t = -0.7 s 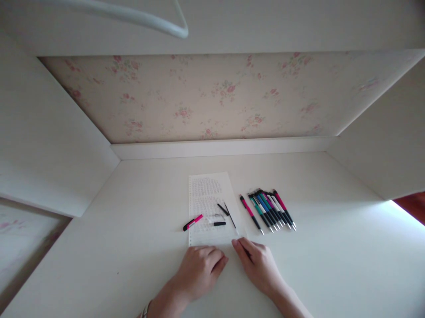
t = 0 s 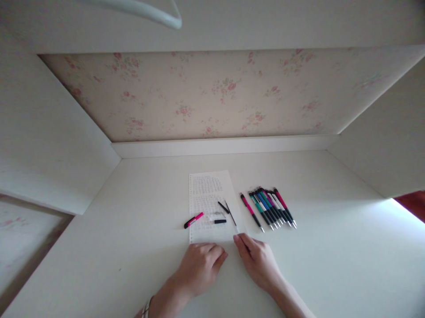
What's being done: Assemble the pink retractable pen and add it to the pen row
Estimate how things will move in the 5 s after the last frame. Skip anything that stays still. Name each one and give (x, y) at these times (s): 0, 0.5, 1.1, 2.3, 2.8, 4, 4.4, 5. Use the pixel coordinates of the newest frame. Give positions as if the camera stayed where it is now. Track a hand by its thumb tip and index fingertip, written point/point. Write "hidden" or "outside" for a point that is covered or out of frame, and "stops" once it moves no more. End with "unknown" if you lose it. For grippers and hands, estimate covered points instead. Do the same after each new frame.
pink pen barrel: (194, 220) (194, 220) (198, 218) (209, 226) (208, 224) (213, 228) stops
thin ink refill: (230, 214) (230, 214) (230, 214) (230, 214) (227, 206) (232, 207) (230, 209) (225, 218)
left hand: (224, 253)/(221, 263) (211, 237)/(215, 238) (197, 224)/(197, 218) (203, 228)/(208, 226) (204, 226)/(209, 229) (209, 230)/(214, 230) stops
right hand: (236, 238)/(237, 250) (228, 231)/(224, 227) (212, 217)/(210, 219) (218, 226)/(215, 228) (230, 212)/(226, 209) (231, 208)/(231, 202) (231, 209)/(232, 206) (219, 222)/(217, 224)

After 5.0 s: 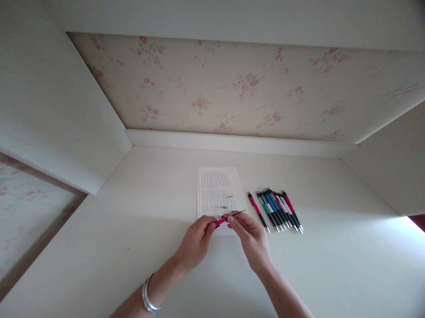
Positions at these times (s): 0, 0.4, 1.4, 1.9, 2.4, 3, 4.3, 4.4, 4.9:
thin ink refill: (236, 214) (235, 223) (214, 220) (215, 220) (216, 220) (215, 220) (219, 223) (219, 223) hidden
narrow black pen tube: (230, 202) (230, 202) hidden hidden hidden hidden (230, 217) (230, 217) (223, 226)
small metal spring: (229, 196) (229, 196) (228, 195) (225, 208) (221, 214) (216, 218) hidden hidden hidden
left hand: (215, 223)/(220, 225) (218, 231)/(224, 232) (210, 224)/(213, 228) (212, 225)/(215, 228) (213, 225)/(216, 229) (213, 224)/(216, 229) (215, 228)/(215, 235) (215, 229)/(215, 235) (219, 232)/(218, 232)
right hand: (228, 217)/(225, 218) (226, 227)/(224, 231) (232, 198)/(226, 197) (229, 205)/(226, 202) (226, 213)/(223, 209) (216, 221)/(216, 209) (239, 216)/(233, 216) (240, 216)/(233, 216) (231, 226)/(224, 224)

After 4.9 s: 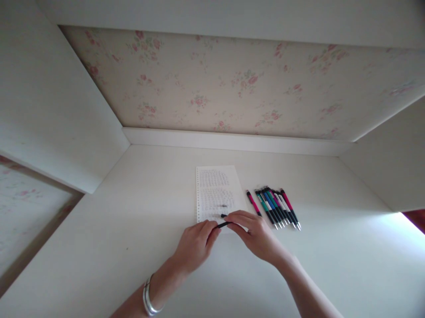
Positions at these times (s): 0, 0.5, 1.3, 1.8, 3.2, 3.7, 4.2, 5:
black rubber pen grip: (224, 216) (224, 216) (224, 216) (224, 216) (226, 217) (233, 212) (233, 213) (235, 215)
left hand: (218, 230)/(218, 230) (221, 234)/(217, 231) (219, 232)/(218, 232) (223, 237)/(220, 235) (217, 229)/(217, 219) (215, 228)/(216, 226) (215, 227)/(216, 227) (213, 227)/(216, 231)
right hand: (230, 224)/(223, 222) (223, 226)/(221, 223) (222, 230)/(219, 230) (223, 227)/(232, 245) (231, 215)/(228, 211) (232, 216)/(232, 212) unknown

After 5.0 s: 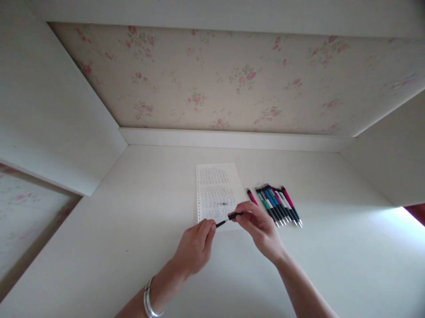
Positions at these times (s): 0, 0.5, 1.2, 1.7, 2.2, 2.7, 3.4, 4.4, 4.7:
pink pen barrel: hidden hidden hidden hidden hidden hidden (225, 231) (259, 236) (260, 212)
black rubber pen grip: (235, 215) (218, 222) (218, 222) (220, 223) (221, 226) (226, 232) (235, 227) (252, 221) hidden
silver cone pen tip: (224, 204) (227, 206) (231, 209) (229, 218) (227, 225) (232, 230) (245, 224) (236, 214) (234, 211)
left hand: (213, 227)/(216, 231) (217, 229)/(218, 224) (215, 227)/(218, 224) (216, 228)/(219, 224) (218, 231)/(221, 226) (221, 237)/(225, 230) (222, 238)/(228, 229) (236, 262)/(235, 239) (226, 240)/(231, 233)
right hand: (236, 216)/(236, 213) (225, 227)/(220, 208) (232, 211)/(230, 211) (231, 219)/(227, 222) (227, 221)/(229, 232) (232, 228)/(232, 235) (247, 219)/(243, 231) (242, 209)/(242, 228) (238, 204)/(235, 204)

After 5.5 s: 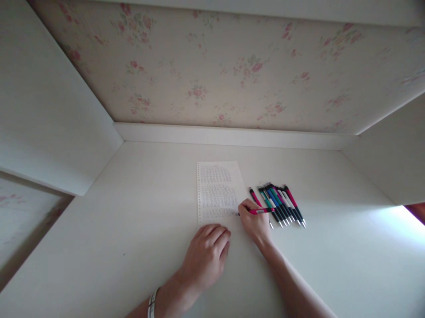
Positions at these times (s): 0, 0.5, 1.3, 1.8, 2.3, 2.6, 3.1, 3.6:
pink pen barrel: (263, 210) (264, 212) (254, 227) (233, 226) (230, 226) (231, 226) (249, 224) (250, 202)
black rubber pen grip: hidden hidden (250, 206) (236, 211) (236, 211) (236, 211) (255, 209) hidden
silver cone pen tip: (236, 215) (239, 213) (239, 205) (239, 199) (241, 200) (240, 200) hidden hidden
left hand: (226, 241)/(233, 235) (226, 241)/(233, 235) (226, 238)/(231, 234) (228, 249)/(237, 243) (220, 244)/(232, 241) (222, 246)/(232, 244) (214, 234)/(218, 225) (215, 229)/(222, 221)
right hand: (242, 207)/(243, 214) (244, 207)/(244, 214) (239, 203)/(240, 201) (234, 212)/(230, 203) (236, 212)/(231, 203) (237, 213)/(230, 203) (253, 209)/(252, 195) (255, 219)/(250, 213)

